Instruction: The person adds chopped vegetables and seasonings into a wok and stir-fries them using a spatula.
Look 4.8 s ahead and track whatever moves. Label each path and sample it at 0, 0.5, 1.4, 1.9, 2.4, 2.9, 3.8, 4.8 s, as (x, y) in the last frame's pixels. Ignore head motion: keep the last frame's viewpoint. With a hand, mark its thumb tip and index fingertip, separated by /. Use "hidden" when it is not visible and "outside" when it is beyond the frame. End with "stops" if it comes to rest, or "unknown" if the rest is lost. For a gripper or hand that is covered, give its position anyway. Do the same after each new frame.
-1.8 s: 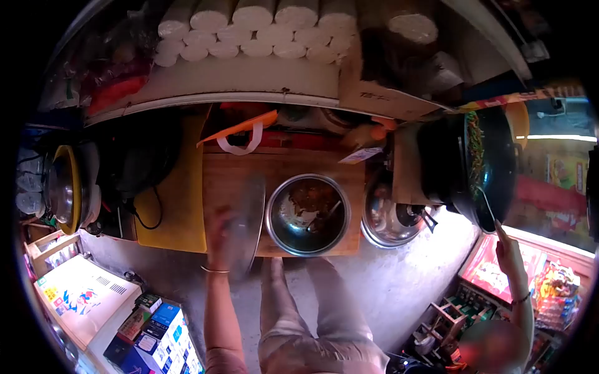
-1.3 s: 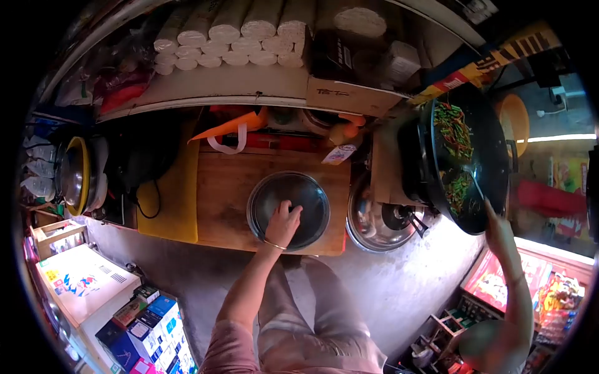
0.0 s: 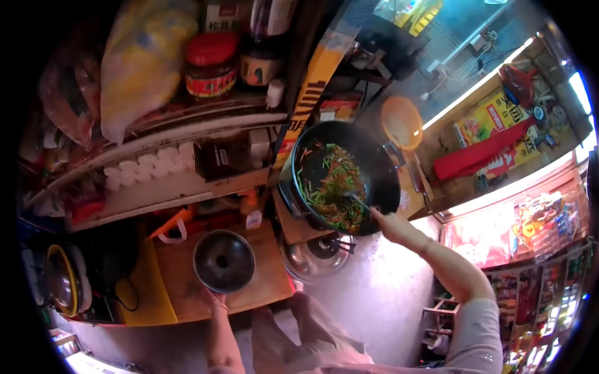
metal spatula: (360, 203) (383, 211) (381, 205) (388, 206) (391, 204) (379, 182) (393, 196) (401, 206)
green and red vegetable strips: (331, 185) (350, 181) (356, 191) (354, 188) (350, 185) (350, 189) (341, 188) (357, 185)
left hand: (206, 287)/(207, 288) (242, 350)/(252, 347) (278, 347)/(281, 345) (277, 340)/(276, 339) (277, 344)/(278, 343) (276, 335)/(277, 334) (283, 343)/(284, 341) (280, 333)/(280, 332)
right hand: (384, 224)/(374, 208) (414, 225)/(397, 213) (407, 215)/(393, 200) (415, 215)/(400, 201) (421, 212)/(402, 201) (400, 197)/(389, 188) (406, 187)/(405, 191) (429, 219)/(416, 207)

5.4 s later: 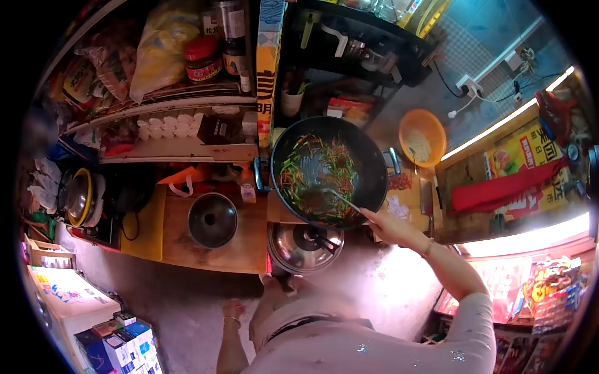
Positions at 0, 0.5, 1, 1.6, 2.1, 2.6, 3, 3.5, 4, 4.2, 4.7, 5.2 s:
metal spatula: (345, 201) (331, 164) (354, 187) (363, 186) (356, 186) (344, 195) (352, 197) (353, 205) (350, 196) (350, 212) (335, 185) (352, 212)
left hand: (233, 299)/(236, 299) (231, 301)/(234, 302) (233, 296)/(235, 296) (233, 297)/(234, 297) (232, 292)/(235, 293) (234, 299)/(236, 300) (232, 295)/(233, 296) (233, 298)/(235, 299) (233, 290)/(237, 290) (235, 284)/(239, 285) (234, 299)/(236, 300) (235, 298)/(237, 297)
right hand: (372, 226)/(362, 208) (347, 192)/(346, 174) (370, 215)/(366, 196) (378, 213)/(374, 194) (374, 216)/(369, 198) (362, 226)/(356, 207) (374, 223)/(366, 204) (376, 235)/(368, 215) (370, 226)/(362, 208) (376, 236)/(366, 216) (358, 215)/(348, 194) (376, 231)/(363, 215)

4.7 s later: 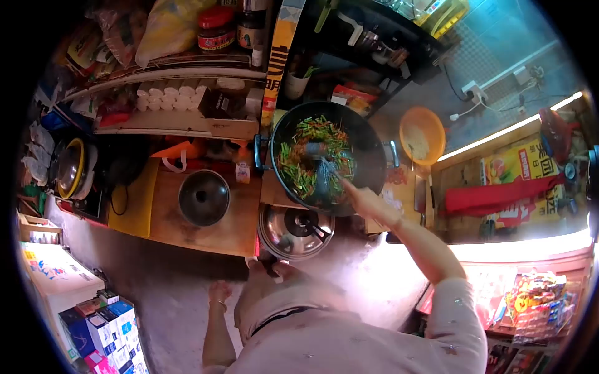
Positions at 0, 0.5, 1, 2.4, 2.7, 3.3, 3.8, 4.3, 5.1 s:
metal spatula: (334, 171) (349, 200) (365, 184) (351, 168) (330, 199) stops
green and red vegetable strips: (314, 156) (315, 156) (313, 160) (317, 166) (323, 167) stops
steel cleaver: (420, 196) (420, 196) (420, 196) (420, 196) (420, 196) (420, 207) (397, 215) (398, 209) (393, 203)
sliced onion pile: (391, 199) (391, 199) (391, 199) (391, 199) (391, 199) (391, 199) (392, 209) (398, 207) (324, 149)
left hand: (220, 281)/(222, 282) (221, 279)/(223, 279) (219, 282)/(223, 283) (229, 271)/(231, 273) (247, 265)/(249, 267) (397, 202)/(395, 192) (402, 194)/(398, 188) (407, 195)/(404, 189) (368, 155)/(366, 144)
right hand: (355, 202)/(347, 181) (372, 221)/(360, 203) (381, 204)/(374, 188) (365, 202)/(362, 186) (366, 214)/(363, 204) (419, 230)/(421, 229) (400, 236)/(401, 240) (405, 237)/(407, 240) (423, 233)/(422, 232)

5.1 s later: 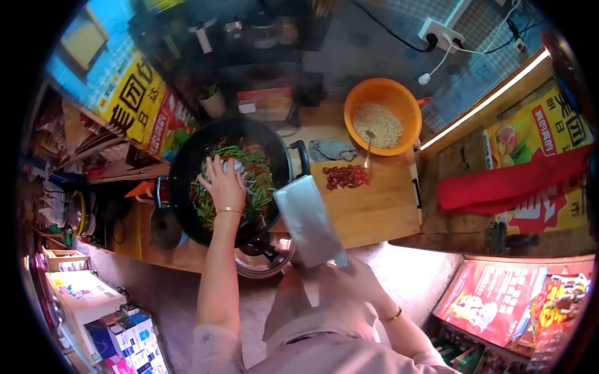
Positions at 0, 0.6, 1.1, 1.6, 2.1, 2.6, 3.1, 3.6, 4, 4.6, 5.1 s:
metal spatula: (218, 230) (218, 230) (218, 230) (218, 230) (218, 226) (266, 212) (227, 182) (226, 173) (270, 216) (239, 158) (222, 205)
green and red vegetable strips: (239, 187) (239, 187) (239, 187) (239, 187) (239, 187) (227, 192) (226, 187) (227, 191) (229, 190) (231, 190) (230, 201)
steel cleaver: (311, 223) (392, 205) (390, 195) (391, 201) stops
sliced onion pile: (229, 170) (230, 177) (230, 177) (230, 177) (230, 177) (230, 177) (221, 166) (217, 168) (237, 184) (215, 158) (221, 203)
left hand: (240, 175)/(236, 163) (341, 190)/(341, 182) (344, 188)/(342, 183) (342, 191)/(340, 188) (205, 256)/(200, 252) (201, 289)/(202, 281) (242, 329)/(245, 329) (234, 319)/(237, 317) (238, 327)/(242, 326) stops
right hand: (340, 270)/(343, 267) (385, 228)/(388, 232) (389, 219)/(394, 223) (386, 214)/(385, 214) (220, 236)/(223, 211) (289, 224)/(272, 213) (245, 200)/(233, 185) (243, 199)/(229, 182) (294, 224)/(278, 212) (266, 175)/(250, 163) (241, 205)/(227, 199)

